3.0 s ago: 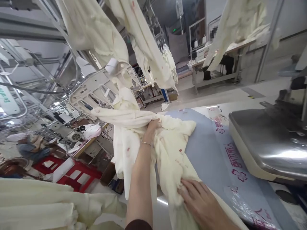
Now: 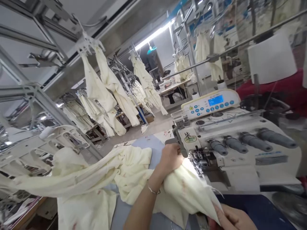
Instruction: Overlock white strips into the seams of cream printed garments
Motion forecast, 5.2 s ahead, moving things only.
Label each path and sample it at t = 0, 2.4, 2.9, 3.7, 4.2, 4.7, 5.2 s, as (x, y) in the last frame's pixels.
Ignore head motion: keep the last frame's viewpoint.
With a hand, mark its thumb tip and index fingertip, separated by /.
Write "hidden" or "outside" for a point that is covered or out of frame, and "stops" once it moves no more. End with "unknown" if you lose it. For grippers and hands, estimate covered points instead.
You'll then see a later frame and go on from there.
cream printed garment: (127, 176) (132, 185) (132, 185) (122, 183) (129, 176) (134, 173) (136, 171)
white strip: hidden hidden outside (199, 190) (199, 188) (200, 189) (199, 183)

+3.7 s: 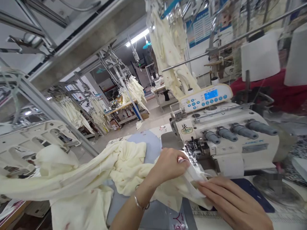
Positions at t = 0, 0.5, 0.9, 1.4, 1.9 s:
cream printed garment: (122, 172) (128, 166) (134, 163) (135, 161) (131, 161)
white strip: (194, 176) (194, 174) (195, 175) (194, 170) (192, 161)
left hand: (186, 161)/(191, 164) (191, 160)/(193, 162) (188, 158)/(181, 162) (183, 152)/(176, 153) (180, 149)/(177, 150)
right hand: (213, 197)/(199, 187) (219, 200)/(200, 189) unknown

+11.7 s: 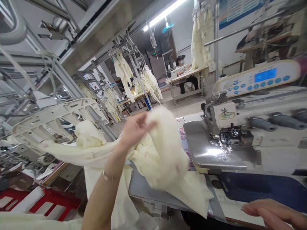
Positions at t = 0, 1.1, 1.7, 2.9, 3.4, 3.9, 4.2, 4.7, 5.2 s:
cream printed garment: (141, 157) (131, 156) (131, 156) (153, 148) (178, 142) (165, 149) (165, 149) (161, 147) (163, 144)
white strip: hidden hidden hidden hidden outside (281, 188) (230, 176) (232, 168) (231, 169)
left hand: (156, 126)/(153, 124) (194, 221)/(186, 199) (181, 221)/(171, 206) (208, 136)/(209, 137) (211, 158)/(224, 152) (276, 179)/(257, 150) (224, 164)/(232, 161) (223, 149)/(226, 150) (229, 150)/(224, 151)

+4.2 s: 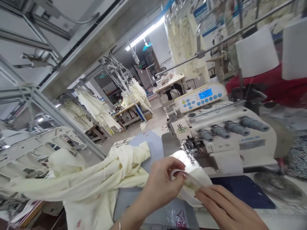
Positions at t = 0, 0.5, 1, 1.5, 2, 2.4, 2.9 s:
cream printed garment: (120, 172) (129, 168) (130, 165) (131, 165) (127, 169) (127, 167) (125, 163)
white strip: (190, 185) (196, 176) (195, 176) (192, 172) (194, 172) (196, 172) (188, 161)
left hand: (181, 175)/(187, 171) (187, 158)/(189, 159) (191, 159)/(188, 160) (181, 157)/(179, 161) (180, 151)/(176, 154) (180, 151)/(174, 152) (177, 156)/(177, 149)
right hand: (217, 219)/(199, 197) (219, 194)/(201, 182) (224, 198)/(202, 188) (214, 195)/(199, 178) (204, 183)/(197, 173) (205, 179)/(199, 174) (207, 177)/(197, 168)

